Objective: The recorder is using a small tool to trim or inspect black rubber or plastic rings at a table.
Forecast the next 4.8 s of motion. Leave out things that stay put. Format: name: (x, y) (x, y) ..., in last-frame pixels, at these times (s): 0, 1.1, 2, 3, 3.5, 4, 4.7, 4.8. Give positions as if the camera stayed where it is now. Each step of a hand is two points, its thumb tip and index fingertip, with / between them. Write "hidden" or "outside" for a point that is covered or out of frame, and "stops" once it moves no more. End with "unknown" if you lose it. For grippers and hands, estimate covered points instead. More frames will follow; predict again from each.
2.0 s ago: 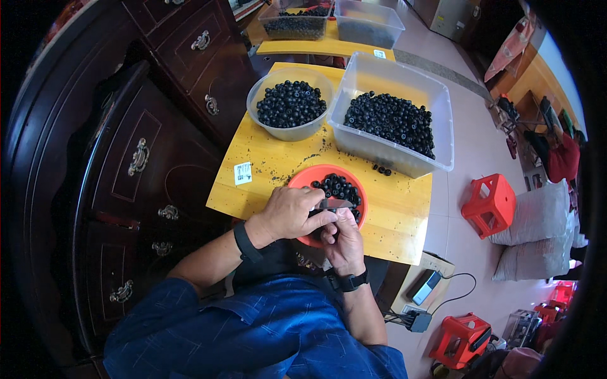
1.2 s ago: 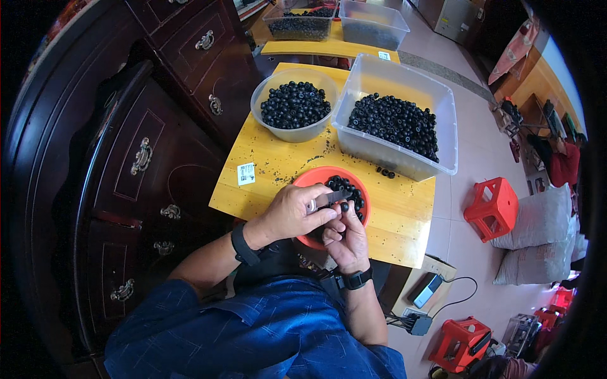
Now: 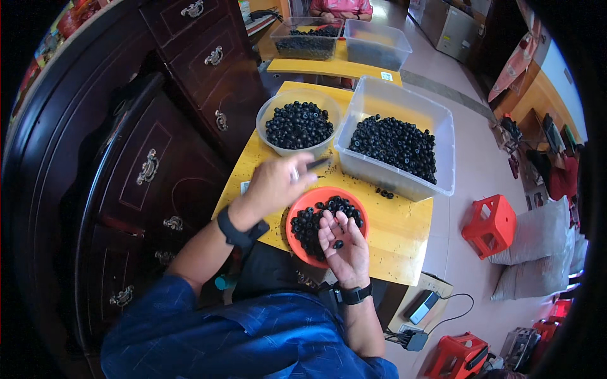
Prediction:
small trimming knife: (309, 167) (301, 242) (302, 249) (310, 241) (314, 243) (312, 235) (301, 137) (287, 126)
black rubber ring: (338, 244) hidden hidden (316, 246) (320, 243) (323, 240) hidden hidden
left hand: (314, 180)/(311, 161) (304, 249)/(308, 236) (306, 250)/(309, 239) (320, 257)/(306, 241) (320, 253)/(299, 247) (319, 246)/(321, 231) (307, 155)/(302, 155) (300, 141)/(296, 138)
right hand: (354, 219)/(341, 214) (318, 240)/(314, 233) (320, 243)/(315, 235) (327, 246)/(322, 237) (327, 243)/(321, 237) (332, 237)/(325, 233) (325, 247)/(326, 240) (321, 250)/(327, 239)

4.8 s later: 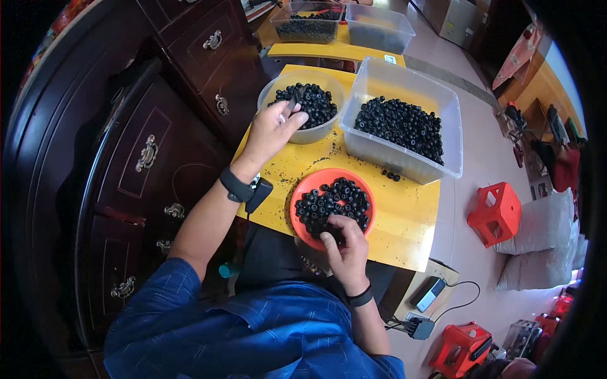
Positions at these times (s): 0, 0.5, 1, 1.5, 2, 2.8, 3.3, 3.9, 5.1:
small trimming knife: (289, 107) (300, 196) (301, 194) (301, 195) (300, 196) (299, 196) (299, 198) (297, 203) (319, 225)
left hand: (304, 122)/(299, 119) (302, 209)/(293, 206) (305, 207)/(294, 206) (304, 207)/(295, 206) (304, 208)/(293, 207) (303, 210)/(291, 209) (304, 211)/(290, 209) (303, 214)/(292, 213) (324, 238)/(320, 230)
right hand: (327, 234)/(333, 222) (311, 227)/(325, 200) (313, 222)/(323, 199) (315, 215)/(324, 199) (317, 211)/(324, 202) (320, 207)/(326, 203) (324, 204)/(332, 199) (334, 196)/(340, 195) (375, 213)/(357, 202)

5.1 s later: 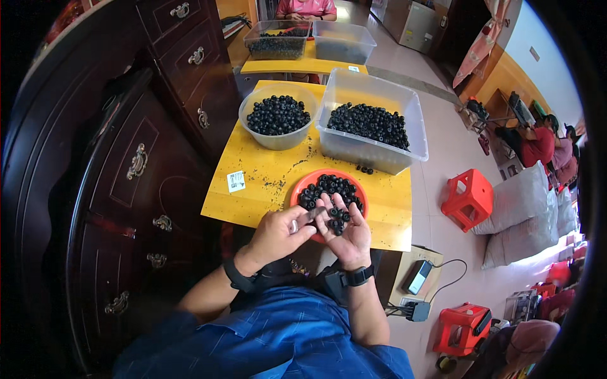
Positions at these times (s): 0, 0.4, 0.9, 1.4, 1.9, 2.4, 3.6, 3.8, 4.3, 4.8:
small trimming knife: (306, 218) (321, 221) (324, 207) (326, 218) (319, 215) (317, 214) (318, 218) (318, 219) (313, 213) (314, 209)
handful of black rings: (338, 220) (334, 226) (348, 224) (333, 234) (329, 241) (332, 241) (328, 243) stops
left hand: (312, 229)/(308, 223) (323, 230)/(319, 219) (325, 218)/(325, 199) (325, 226)/(327, 212) (318, 231)/(315, 222) (317, 225)/(311, 219) (324, 232)/(305, 223) (326, 231)/(304, 224) (320, 227)/(308, 221) (322, 219)/(318, 223)
right hand: (354, 203)/(337, 195) (347, 206)/(331, 196) (364, 209)/(347, 197) (342, 214)/(325, 204) (330, 220)/(323, 221) (339, 216)/(330, 215) (330, 220)/(323, 219) stops

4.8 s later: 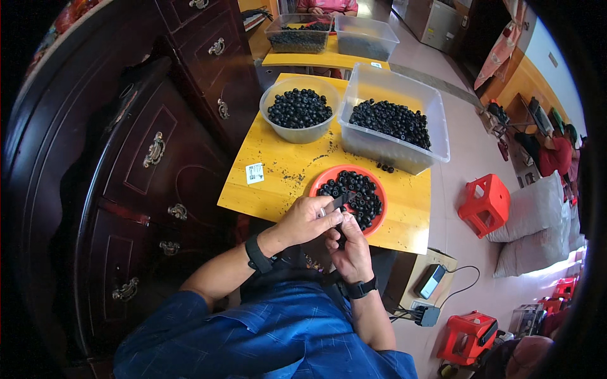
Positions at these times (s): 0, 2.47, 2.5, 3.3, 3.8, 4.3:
left hand: (340, 216)/(336, 220) (335, 215)/(334, 205) (337, 216)/(334, 207) (346, 226)/(326, 216) (346, 224)/(324, 216) (343, 218)/(340, 205)

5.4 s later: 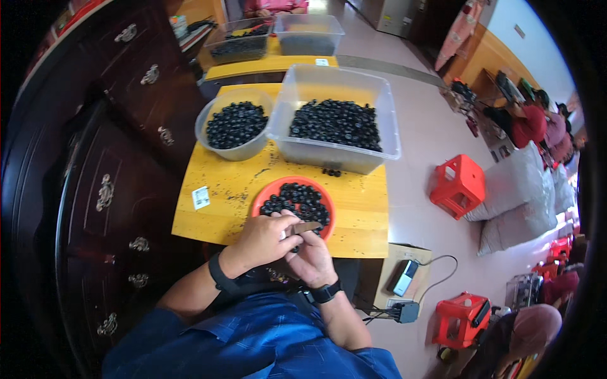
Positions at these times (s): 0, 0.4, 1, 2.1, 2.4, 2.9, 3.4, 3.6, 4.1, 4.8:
small trimming knife: (299, 228) (293, 215) (282, 223) (287, 208) (290, 204) (289, 206) (290, 206) (300, 200) (287, 207) (268, 208)
handful of black rings: (295, 248) (298, 243) (301, 242) (324, 234) (319, 233) (313, 236) (314, 234) (313, 234) (304, 244) (295, 245)
black rubber ring: hidden hidden hidden (320, 212) (313, 213) (306, 219) (308, 217) (306, 218) (299, 220) (289, 223)
left hand: (298, 238)/(301, 222) (299, 224)/(299, 213) (291, 221)/(298, 214) (296, 222)/(299, 214) (304, 214)/(301, 206) (302, 217)/(304, 213) (304, 216)/(306, 213) (307, 213)/(304, 211) (295, 221)/(296, 220) (277, 222)/(277, 216)
right hand: (303, 223)/(287, 212) (309, 221)/(298, 213) (303, 216)/(298, 216) (331, 211)/(324, 210) (325, 209)/(318, 210) (316, 216)/(313, 218) (316, 214)/(313, 214) (316, 213)/(312, 215) (308, 220)/(301, 218) (297, 221)/(292, 222)

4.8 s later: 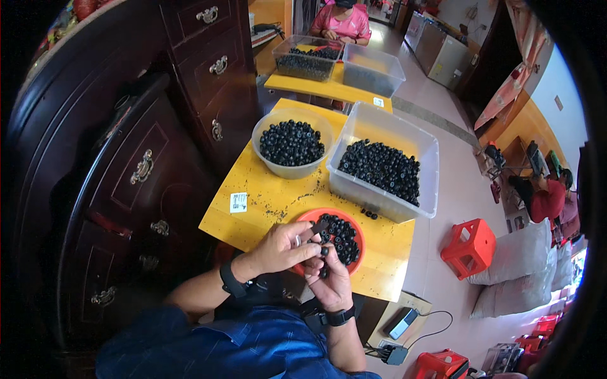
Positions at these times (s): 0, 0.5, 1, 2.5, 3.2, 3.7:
small trimming knife: (310, 232) (320, 237) (324, 240) (301, 168) (325, 241) (322, 239)
handful of black rings: (324, 272) (327, 267) (327, 263) (326, 252) (328, 258) (331, 265)
left hand: (315, 247)/(317, 242) (324, 250)/(311, 242) (328, 251)/(310, 243) (306, 180)/(301, 170) (324, 247)/(329, 234) (327, 249)/(326, 241)
right hand: (333, 251)/(328, 251) (337, 244)/(330, 242) (335, 245)/(331, 239) (340, 234)/(324, 226) (332, 241)/(326, 232) (333, 244)/(328, 241)

